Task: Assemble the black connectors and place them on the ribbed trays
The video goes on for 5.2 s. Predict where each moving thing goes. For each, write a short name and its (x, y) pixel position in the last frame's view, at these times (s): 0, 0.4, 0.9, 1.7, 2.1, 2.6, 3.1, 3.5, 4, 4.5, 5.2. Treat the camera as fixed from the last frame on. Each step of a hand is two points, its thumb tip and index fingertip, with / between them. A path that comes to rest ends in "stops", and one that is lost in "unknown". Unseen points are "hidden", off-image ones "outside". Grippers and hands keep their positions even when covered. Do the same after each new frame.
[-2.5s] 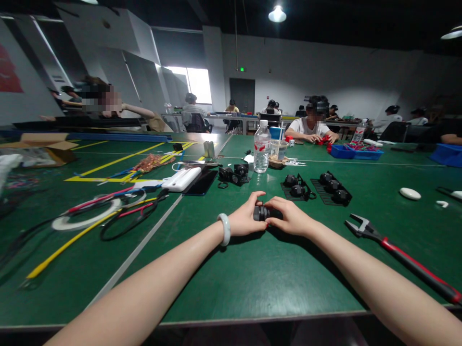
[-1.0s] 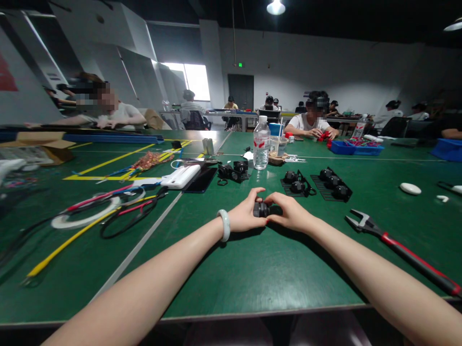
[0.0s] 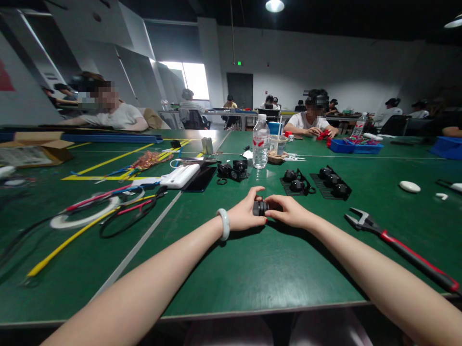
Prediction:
left hand: (266, 220)/(267, 190) (266, 220)/(267, 190) (267, 220)/(267, 190) (267, 220)/(267, 190) (268, 221)/(267, 188) (261, 213)/(261, 187) (264, 212)/(261, 186) (265, 211)/(261, 186) (265, 212)/(260, 187) (265, 218)/(261, 187) (263, 219)/(263, 186)
right hand: (268, 215)/(263, 205) (270, 218)/(266, 203) (269, 218)/(266, 205) (268, 217)/(265, 204) (269, 218)/(265, 203) (268, 216)/(265, 203) (267, 215)/(266, 205) (267, 214)/(266, 205) (267, 214)/(266, 205) (277, 199)/(277, 196) (361, 222)/(373, 213)

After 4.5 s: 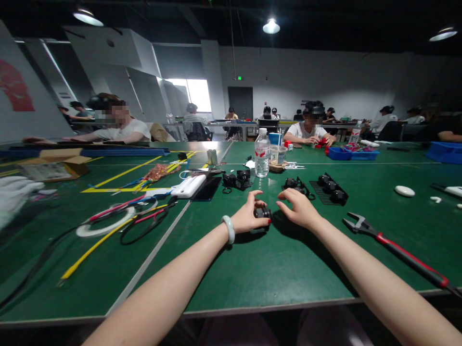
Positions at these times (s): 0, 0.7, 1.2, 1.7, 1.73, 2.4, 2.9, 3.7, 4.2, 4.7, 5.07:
black connector with mounting plate: (263, 213) (263, 213) (261, 209) (258, 206) (257, 207) (253, 209) (256, 207) (255, 209) (256, 204) (254, 197) (253, 195)
adjustable wrench with red and black handle: (390, 246) (385, 239) (389, 243) (314, 190) (307, 189) (292, 210) (293, 207) (289, 211) (287, 210) (285, 211) (283, 211)
left hand: (269, 223)/(264, 195) (267, 224)/(266, 193) (265, 219)/(263, 191) (256, 207)/(262, 188) (255, 206)/(261, 188) (247, 209)/(261, 190) (252, 210)/(260, 188) (247, 207)/(259, 187) (248, 203)/(256, 183) (247, 196)/(250, 177) (247, 195)/(248, 177)
right hand: (279, 205)/(279, 202) (358, 225)/(369, 217) (365, 236)/(375, 233) (299, 201)/(299, 184) (292, 200)/(292, 185) (281, 216)/(284, 205) (282, 215)/(285, 204) (280, 218)/(283, 207) (280, 216)/(283, 207) (277, 217)/(283, 213) (276, 217)/(283, 217)

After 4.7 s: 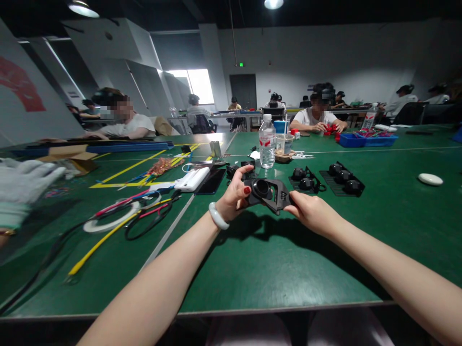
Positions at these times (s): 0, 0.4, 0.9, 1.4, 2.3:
black connector with mounting plate: (258, 189) (258, 187) (252, 185) (254, 190) (258, 200)

